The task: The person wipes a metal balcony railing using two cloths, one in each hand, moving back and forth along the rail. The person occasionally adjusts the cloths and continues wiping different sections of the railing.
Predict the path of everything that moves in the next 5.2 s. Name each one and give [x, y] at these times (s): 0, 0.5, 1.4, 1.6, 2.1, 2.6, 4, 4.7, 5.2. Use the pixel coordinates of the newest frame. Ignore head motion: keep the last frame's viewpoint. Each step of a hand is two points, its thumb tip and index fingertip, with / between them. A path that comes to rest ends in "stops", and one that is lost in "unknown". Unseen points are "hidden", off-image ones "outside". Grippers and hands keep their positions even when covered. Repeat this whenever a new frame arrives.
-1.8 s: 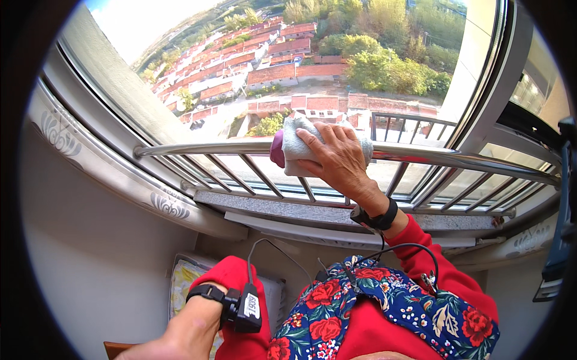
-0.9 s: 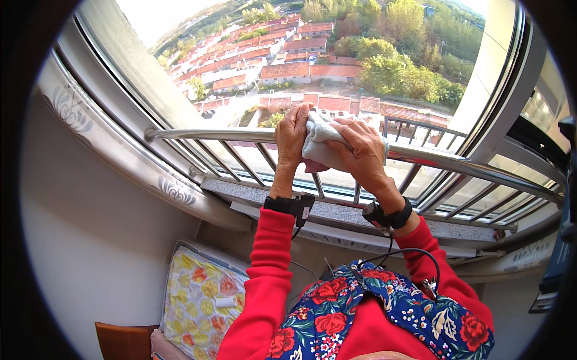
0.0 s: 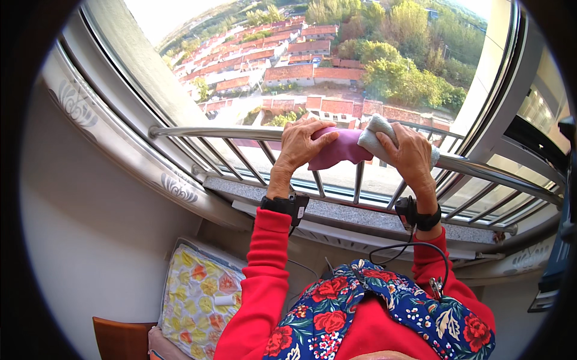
left hand: [339, 137]/[332, 126] [339, 153]/[334, 128] [337, 153]/[334, 127] [337, 152]/[333, 127] [335, 141]/[334, 127] [332, 131]/[331, 129] [347, 159]/[343, 130] [351, 161]/[345, 129] [361, 174]/[355, 133]

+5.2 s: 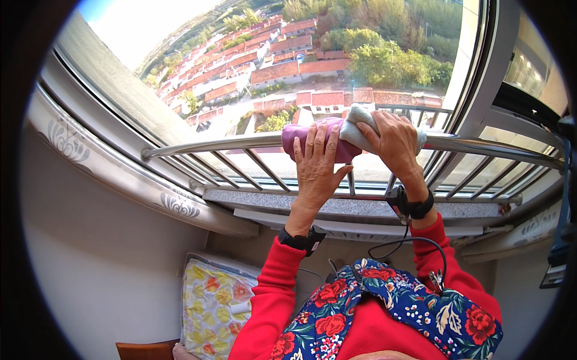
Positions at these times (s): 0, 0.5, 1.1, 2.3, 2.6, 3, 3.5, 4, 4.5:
purple cloth: [320, 141] [319, 141] [237, 121] [282, 134] [285, 137] stops
left hand: [350, 166]/[336, 127] [328, 151]/[331, 128] [212, 108]/[222, 108] [287, 133]/[289, 130] [300, 140]/[299, 126] [307, 151]/[307, 128] [314, 137]/[310, 124] [314, 116]/[300, 137] [310, 113]/[303, 130]

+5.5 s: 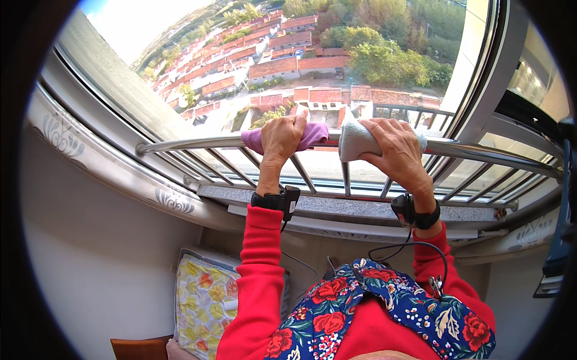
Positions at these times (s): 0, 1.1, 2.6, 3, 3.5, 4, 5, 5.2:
light blue cloth: [371, 141] [371, 141] [459, 147] [502, 151] [524, 156] [486, 153] [437, 146] [436, 146]
left hand: [304, 111]/[299, 129] [304, 110]/[299, 127] [293, 109]/[286, 125] [291, 108]/[284, 122] [296, 109]/[290, 122] [304, 110]/[295, 125] stops
right hand: [359, 157]/[361, 121] [360, 154]/[359, 124] [442, 158]/[452, 138] [498, 153]/[506, 144] [523, 159]/[530, 155] [483, 161]/[489, 145] [421, 164]/[427, 120] [420, 164]/[426, 125]

